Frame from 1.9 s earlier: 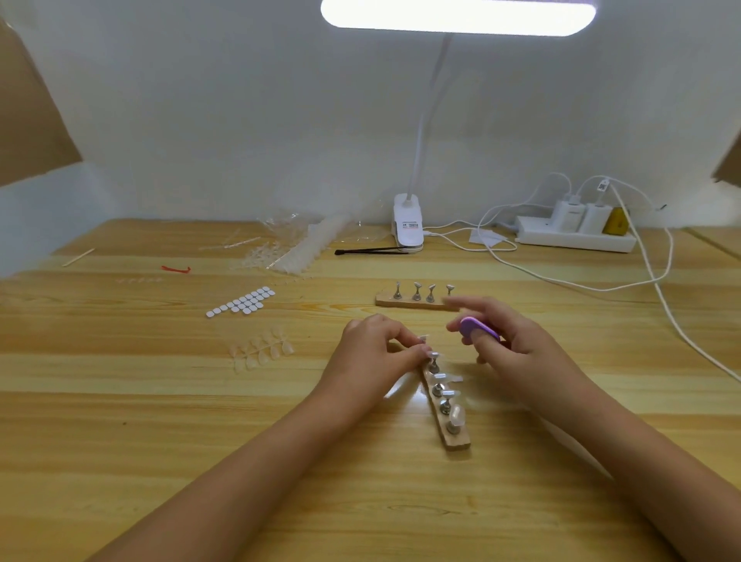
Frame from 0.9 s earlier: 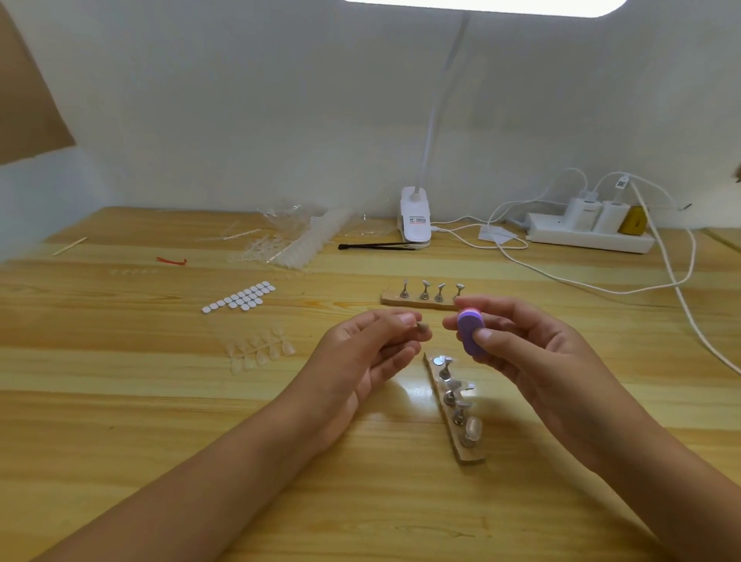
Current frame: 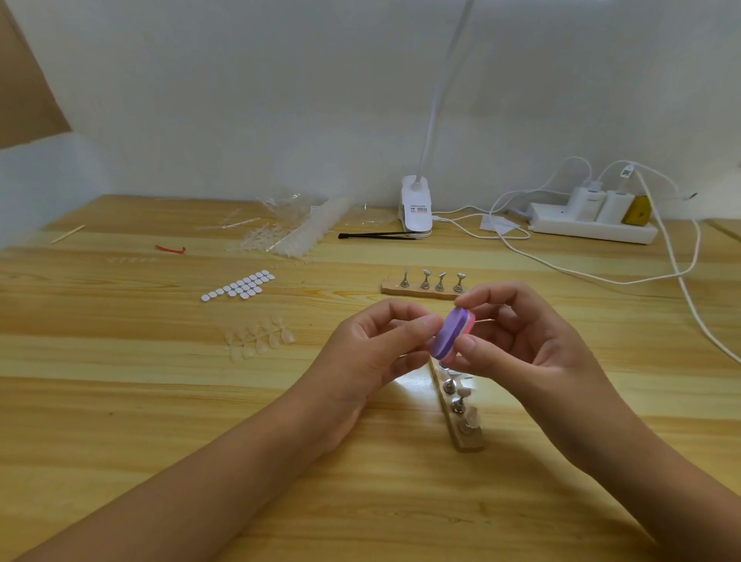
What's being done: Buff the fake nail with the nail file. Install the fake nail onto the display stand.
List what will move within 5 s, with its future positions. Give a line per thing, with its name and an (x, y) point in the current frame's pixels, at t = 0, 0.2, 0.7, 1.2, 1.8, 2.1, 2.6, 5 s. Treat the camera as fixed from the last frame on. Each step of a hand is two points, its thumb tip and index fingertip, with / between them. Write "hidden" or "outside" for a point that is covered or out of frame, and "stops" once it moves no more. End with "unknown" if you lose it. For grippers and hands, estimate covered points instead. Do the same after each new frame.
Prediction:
purple and pink nail buffer: (453, 334) (458, 327) (451, 329) (459, 318) (456, 319) (441, 344) (506, 331) (580, 362)
left hand: (440, 324)/(439, 325) (440, 327)/(432, 329) (441, 322)/(430, 324) (437, 324)/(433, 325) (437, 325)/(433, 324) (436, 325)/(428, 325) (426, 311)/(428, 315) unknown
right hand: (460, 348)/(456, 309) (462, 345)/(462, 304) (458, 345)/(464, 309) (457, 341)/(467, 307) (456, 341)/(463, 307) (449, 354)/(441, 321) (492, 332)/(477, 320) unknown

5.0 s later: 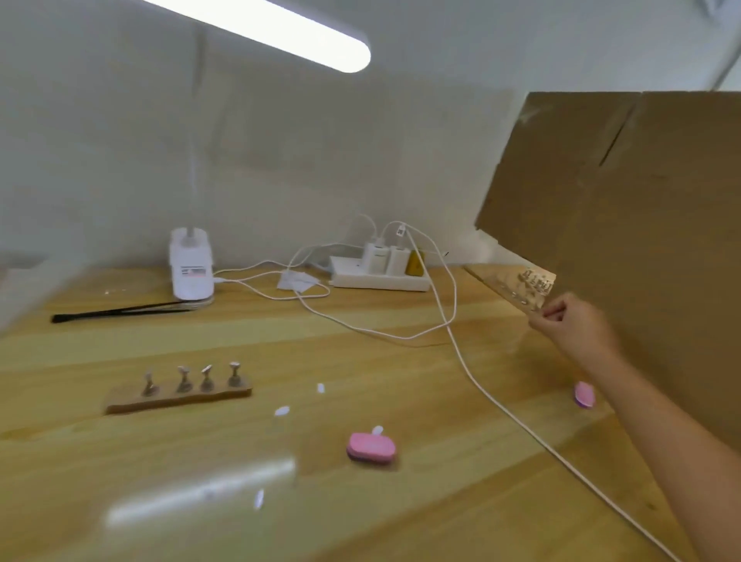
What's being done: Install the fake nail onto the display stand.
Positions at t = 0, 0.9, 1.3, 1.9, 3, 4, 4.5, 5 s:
wooden nail display stand: (179, 394) (179, 394) (179, 394) (93, 561) outside stops
clear plastic strip of fake nails: outside outside outside outside outside outside (7, 549) outside
metal nail holder peg: (149, 385) (149, 385) (149, 385) outside outside stops

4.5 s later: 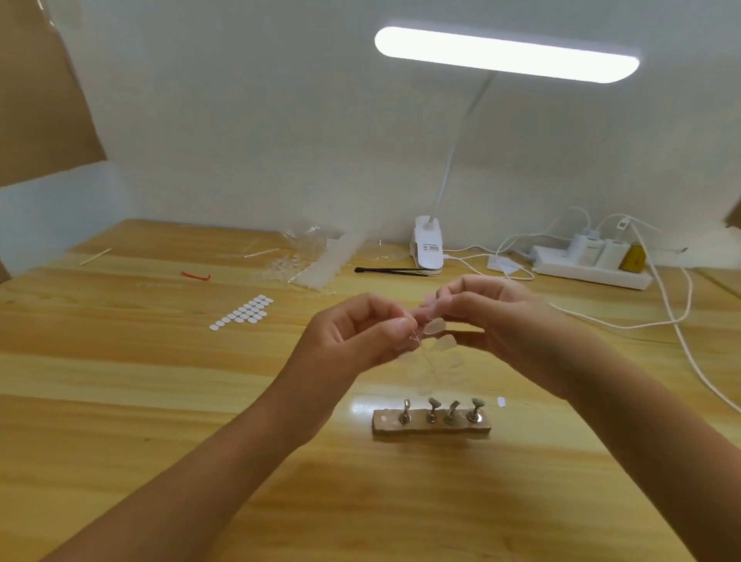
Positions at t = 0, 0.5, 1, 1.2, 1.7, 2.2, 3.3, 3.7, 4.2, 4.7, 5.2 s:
clear plastic strip of fake nails: (431, 355) (439, 371) (388, 325) (395, 331) (395, 332) (415, 342) (471, 398) (476, 388) (395, 286) (396, 293) (418, 322)
clear fake nail: hidden (447, 340) (494, 392) (489, 391) (479, 400) stops
clear fake nail: hidden hidden hidden hidden hidden hidden hidden hidden (477, 371) (455, 400) (454, 405)
left hand: (407, 324)/(415, 328) (422, 345)/(431, 347) (373, 306)/(383, 307) (380, 314)/(390, 323) (380, 315)/(386, 321) (413, 329)/(407, 327) (459, 391)/(455, 390) (449, 367)/(444, 374) (378, 296)/(381, 301) (372, 301)/(375, 307) (393, 317)/(396, 323)
right hand: (431, 309)/(430, 319) (463, 345)/(444, 326) (505, 400)/(488, 383) (499, 402)/(484, 386) (486, 405)/(473, 390) (493, 395)/(474, 370) (474, 372)/(478, 375) (474, 368)/(468, 360) (477, 384)/(476, 368) (448, 410)/(458, 395) (461, 391)/(453, 368)

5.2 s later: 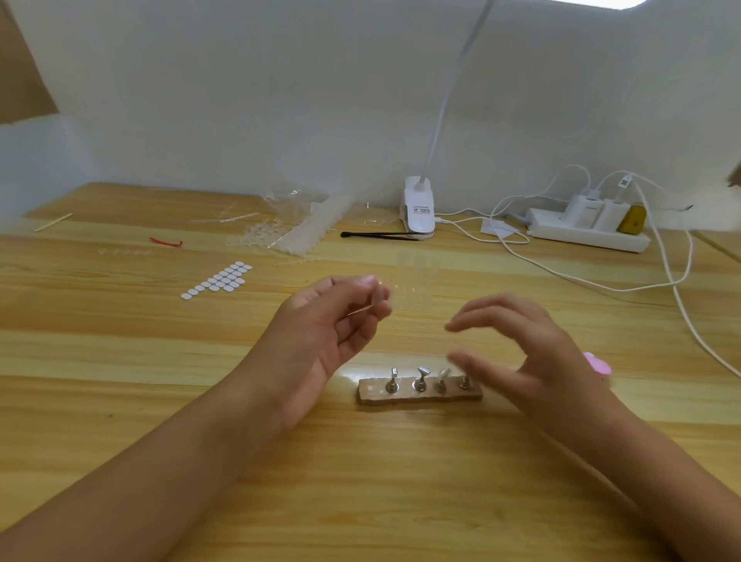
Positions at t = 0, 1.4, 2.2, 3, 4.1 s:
clear plastic strip of fake nails: (406, 285) (472, 419) (414, 379) (342, 301) (422, 336)
clear fake nail: hidden hidden (438, 340) (418, 366) (423, 371)
left hand: (377, 279)/(382, 286) (452, 374)/(441, 380) (411, 346)/(402, 350) (321, 262)/(324, 267) (407, 308)/(395, 321)
right hand: (452, 357)/(444, 334) (465, 332)/(459, 302) (454, 353)/(433, 328) (416, 379)/(409, 363) (454, 333)/(457, 333)

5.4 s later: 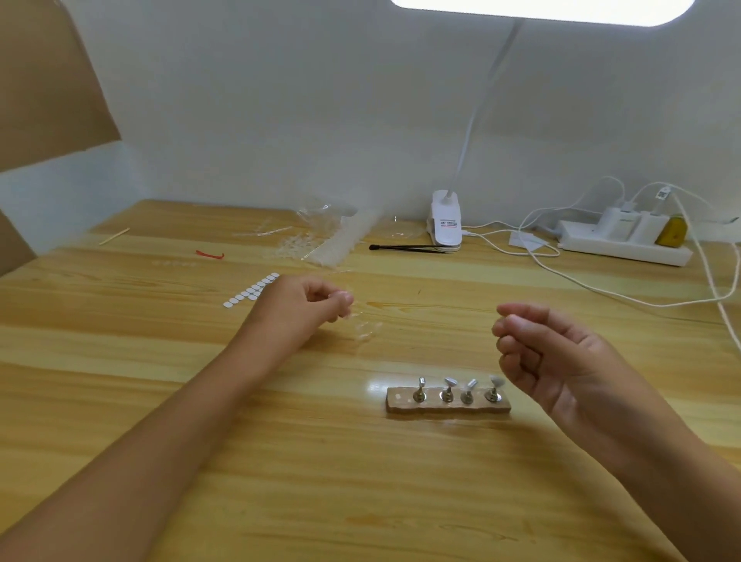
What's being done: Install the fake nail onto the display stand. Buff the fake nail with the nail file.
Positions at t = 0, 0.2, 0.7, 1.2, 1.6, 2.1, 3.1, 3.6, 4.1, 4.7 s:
purple and pink nail buffer: (616, 383) (616, 383) (616, 383) (616, 383) (616, 383) (616, 383) (624, 384) (511, 334) (498, 342) (498, 345)
clear plastic strip of fake nails: (361, 323) (344, 322) stops
metal nail holder peg: (419, 392) (419, 392) (419, 392) (419, 392) (415, 392) (417, 394) (423, 305) (461, 342) (472, 351) (466, 355)
clear fake nail: (501, 320) (491, 328) (456, 347) (430, 369) (418, 380) (421, 381) (417, 294) (462, 334) (473, 346) (468, 340)
left hand: (353, 296)/(351, 302) (354, 288)/(343, 259) (457, 345)/(459, 359) (410, 352)/(418, 353) (432, 397)/(426, 387) (432, 396)/(423, 389) (419, 318)/(428, 302) (462, 352)/(461, 346) (481, 364)/(468, 360) (463, 345)/(468, 349)
right hand: (513, 329)/(501, 311) (509, 347)/(486, 317) (461, 364)/(456, 343) (434, 381)/(430, 363) (424, 382)/(420, 373) (420, 389)/(422, 380) (599, 368)/(598, 352) (511, 341)/(504, 318) (499, 352)/(494, 331) (494, 347)/(492, 326)

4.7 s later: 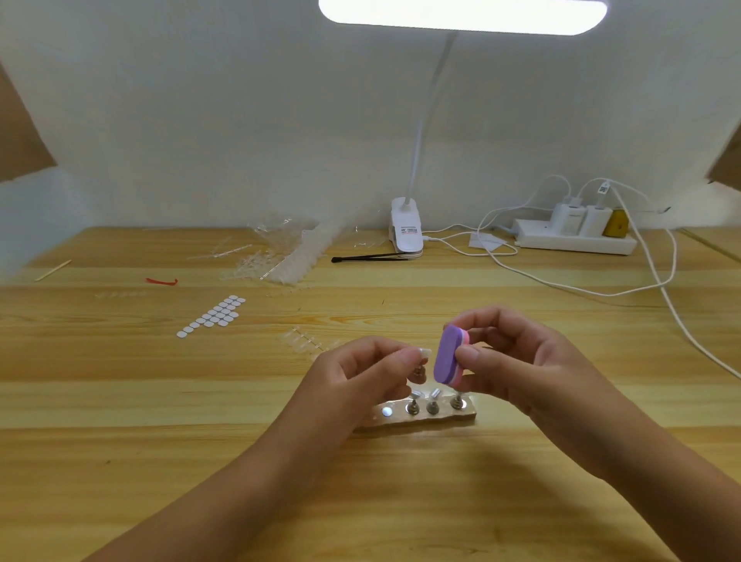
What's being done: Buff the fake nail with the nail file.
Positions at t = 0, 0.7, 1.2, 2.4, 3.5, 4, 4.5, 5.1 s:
purple and pink nail buffer: (450, 355) (428, 373) (419, 382) (447, 353) (421, 400) (494, 297) (419, 378) (529, 276)
clear fake nail: (423, 352) (416, 364) (410, 361) hidden (413, 364) (413, 358) (413, 351) hidden
left hand: (416, 359)/(426, 359) (420, 375)/(420, 362) (416, 368)/(421, 361) (426, 385)/(438, 372) (411, 363)/(428, 351) (441, 406)/(446, 381) (411, 348)/(420, 335) (402, 337)/(402, 325)
right hand: (447, 357)/(445, 335) (440, 385)/(433, 358) (432, 385)/(432, 361) (447, 360)/(447, 337) (424, 399)/(429, 380) (505, 298)/(509, 280) (431, 390)/(430, 361) (548, 275)/(545, 260)

